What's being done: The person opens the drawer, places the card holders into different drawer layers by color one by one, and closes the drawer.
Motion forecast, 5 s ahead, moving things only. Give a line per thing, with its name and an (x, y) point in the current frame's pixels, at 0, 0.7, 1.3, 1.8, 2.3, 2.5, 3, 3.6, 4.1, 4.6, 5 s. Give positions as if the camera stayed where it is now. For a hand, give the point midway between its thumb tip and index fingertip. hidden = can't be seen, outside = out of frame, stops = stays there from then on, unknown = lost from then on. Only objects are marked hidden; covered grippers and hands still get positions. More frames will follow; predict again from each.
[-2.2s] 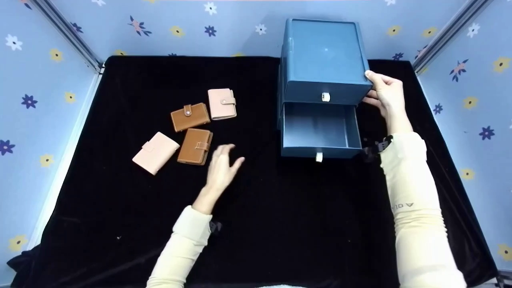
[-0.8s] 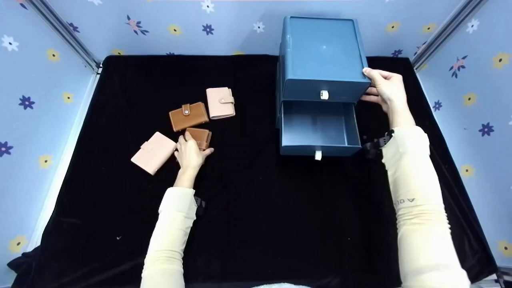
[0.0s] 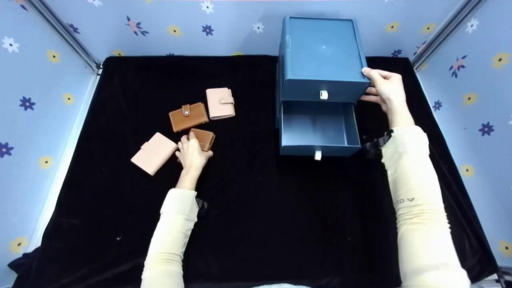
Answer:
brown card holder with plain strap: (200, 142) (219, 136) (246, 130) (271, 121) (300, 116) (309, 116) (319, 118) (304, 134) stops
left hand: (196, 139) (214, 134) (240, 129) (265, 120) (292, 115) (300, 114) (311, 116) (311, 119) (291, 109) (254, 107) (225, 106)

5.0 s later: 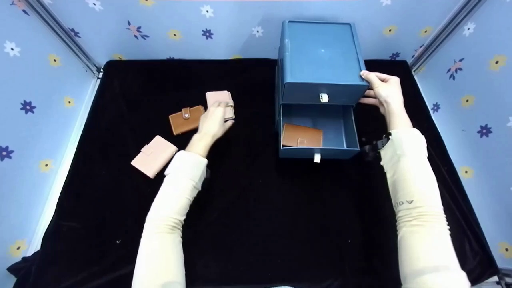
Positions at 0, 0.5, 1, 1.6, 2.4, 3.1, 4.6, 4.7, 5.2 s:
brown card holder with snap button: (187, 120) (187, 120) (192, 117) (193, 117) (198, 120) (205, 121) (260, 119) (267, 120) (296, 122)
left hand: (225, 109) (198, 108) (193, 111) (196, 114) (197, 119) (204, 118) (258, 116) (264, 117) (295, 119)

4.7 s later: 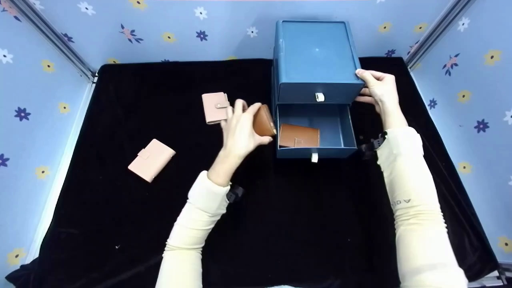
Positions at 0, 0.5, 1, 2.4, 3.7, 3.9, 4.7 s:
brown card holder with snap button: (262, 121) (293, 122) (316, 121) (299, 119) stops
blue drawer with white pull tab: (315, 132) (315, 132) (315, 132) (315, 132) (316, 133) (316, 132) (314, 120)
left hand: (260, 118) (291, 119) (313, 117) (314, 135) (312, 158) (312, 156) (308, 132)

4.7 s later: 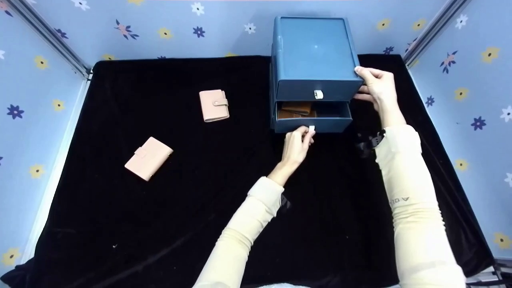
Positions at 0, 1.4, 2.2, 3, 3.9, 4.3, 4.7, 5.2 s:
blue drawer with white pull tab: hidden (310, 124) (306, 123) (305, 129) (307, 141) (307, 145) stops
left hand: (307, 130) (303, 118) (299, 125) (299, 136) (301, 160) (302, 168) (305, 173) (298, 175)

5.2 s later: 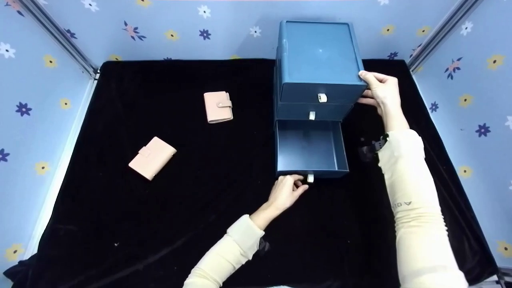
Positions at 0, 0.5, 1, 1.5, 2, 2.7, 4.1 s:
pink card holder: (153, 158) (153, 158) (153, 158) (153, 158) (153, 158) (156, 155) (184, 146)
left hand: (300, 178) (280, 175) (248, 168) (206, 156) (167, 146) (154, 148) (181, 141)

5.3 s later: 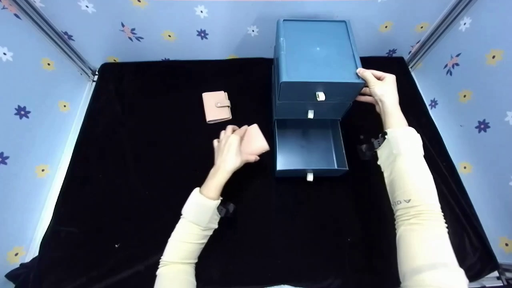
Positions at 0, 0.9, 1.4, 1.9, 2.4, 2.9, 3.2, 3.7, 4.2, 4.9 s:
pink card holder: (250, 143) (298, 139) (310, 141) (308, 158) stops
left hand: (247, 138) (295, 134) (307, 136) (302, 127) (278, 118) (248, 111) (237, 105) (223, 99) (217, 101) (216, 104)

